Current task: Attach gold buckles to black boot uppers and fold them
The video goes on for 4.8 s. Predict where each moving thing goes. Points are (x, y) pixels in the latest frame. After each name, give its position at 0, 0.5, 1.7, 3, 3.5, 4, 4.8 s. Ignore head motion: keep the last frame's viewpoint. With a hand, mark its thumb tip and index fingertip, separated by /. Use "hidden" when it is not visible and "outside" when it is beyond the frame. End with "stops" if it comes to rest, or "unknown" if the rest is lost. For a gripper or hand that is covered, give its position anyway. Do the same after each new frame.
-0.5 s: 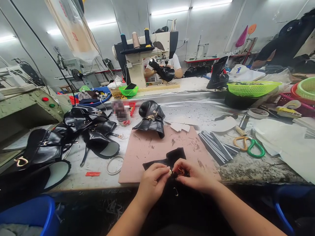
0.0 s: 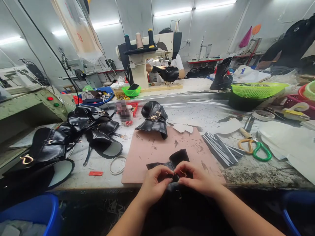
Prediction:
gold buckle: (178, 176) (178, 177) (179, 178) (185, 180) (183, 187) (182, 186) (181, 185)
left hand: (170, 179)/(174, 176) (172, 182)/(175, 180) (173, 181)/(179, 178) (169, 188)/(173, 192) (174, 190)/(177, 195) (174, 190)/(176, 191) (171, 187)/(178, 182)
right hand: (179, 180)/(176, 175) (181, 183)/(177, 178) (180, 185)/(182, 189) (184, 188)/(181, 170) (184, 196)/(181, 189) (182, 197)/(181, 190) (182, 194)/(176, 186)

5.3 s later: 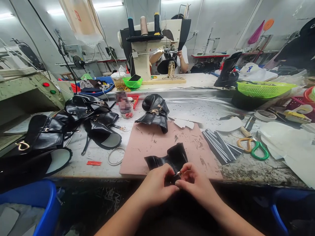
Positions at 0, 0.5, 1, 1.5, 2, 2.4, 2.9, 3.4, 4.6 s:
left hand: (175, 187)/(174, 179) (168, 179)/(175, 174) (170, 181)/(175, 176) (176, 180)/(172, 173) (178, 179)/(176, 175) (175, 181)/(169, 173) (170, 182)/(170, 177) (174, 184)/(177, 181) (175, 182)/(170, 173)
right hand: (176, 180)/(182, 173) (178, 184)/(180, 179) (175, 181)/(178, 176) (177, 181)/(176, 169) (178, 177)/(177, 175) (181, 183)/(171, 175) (181, 182)/(174, 179) (183, 183)/(177, 183) (185, 187)/(172, 176)

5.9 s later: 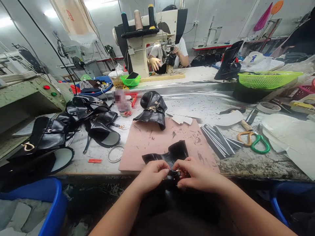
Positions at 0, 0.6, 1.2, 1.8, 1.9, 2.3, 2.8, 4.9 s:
black leather boot upper: (171, 176) (171, 175) (171, 167) (172, 170) (171, 171) (170, 163) (171, 166) (57, 129)
black leather boot upper: (152, 109) (152, 109) (152, 109) (152, 109) (152, 109) (152, 109) (152, 109) (153, 145)
gold buckle: (179, 173) (177, 173) (178, 170) (176, 170) (173, 167) (176, 170) (180, 173) (51, 134)
left hand: (168, 172)/(169, 175) (170, 170)/(171, 174) (180, 171)/(177, 177) (172, 163)/(174, 162) (170, 164)/(172, 163) (169, 169)/(168, 171) (159, 162)/(160, 156) (171, 152)/(169, 136)
right hand: (180, 182)/(174, 175) (180, 175)/(173, 172) (180, 177)/(178, 186) (185, 169)/(185, 170) (182, 169)/(175, 161) (174, 167)/(176, 174) (190, 164)/(185, 154) (177, 150)/(165, 134)

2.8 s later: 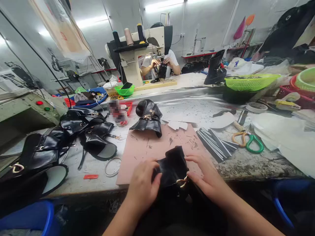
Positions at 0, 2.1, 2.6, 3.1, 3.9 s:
black leather boot upper: (172, 174) (51, 146) stops
black leather boot upper: (148, 117) (152, 153) (155, 154) (155, 152) (154, 150)
gold buckle: (182, 182) (46, 153) stops
white stiffener sheet: (178, 125) (178, 125) (176, 125) (177, 120) (195, 170)
left hand: (158, 173)/(159, 167) (170, 161)/(167, 144) (172, 161)/(170, 156) unknown
right hand: (189, 172)/(183, 162) (175, 158)/(163, 142) (177, 118)/(178, 116) (181, 126)/(180, 126) (194, 151)/(198, 148)

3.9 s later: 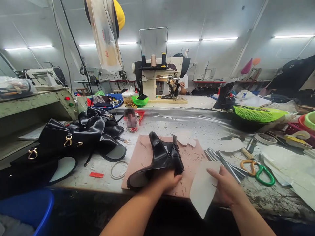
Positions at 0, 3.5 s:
black leather boot upper: (160, 161) (171, 151)
left hand: (182, 176)/(177, 159) (178, 185)/(176, 164)
right hand: (206, 166)/(208, 164) (180, 162)/(177, 147)

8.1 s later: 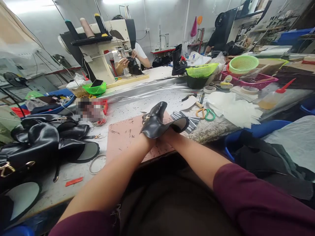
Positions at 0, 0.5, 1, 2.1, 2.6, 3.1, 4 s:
black leather boot upper: hidden hidden (122, 132) (134, 128) (134, 126) (147, 139) (153, 147)

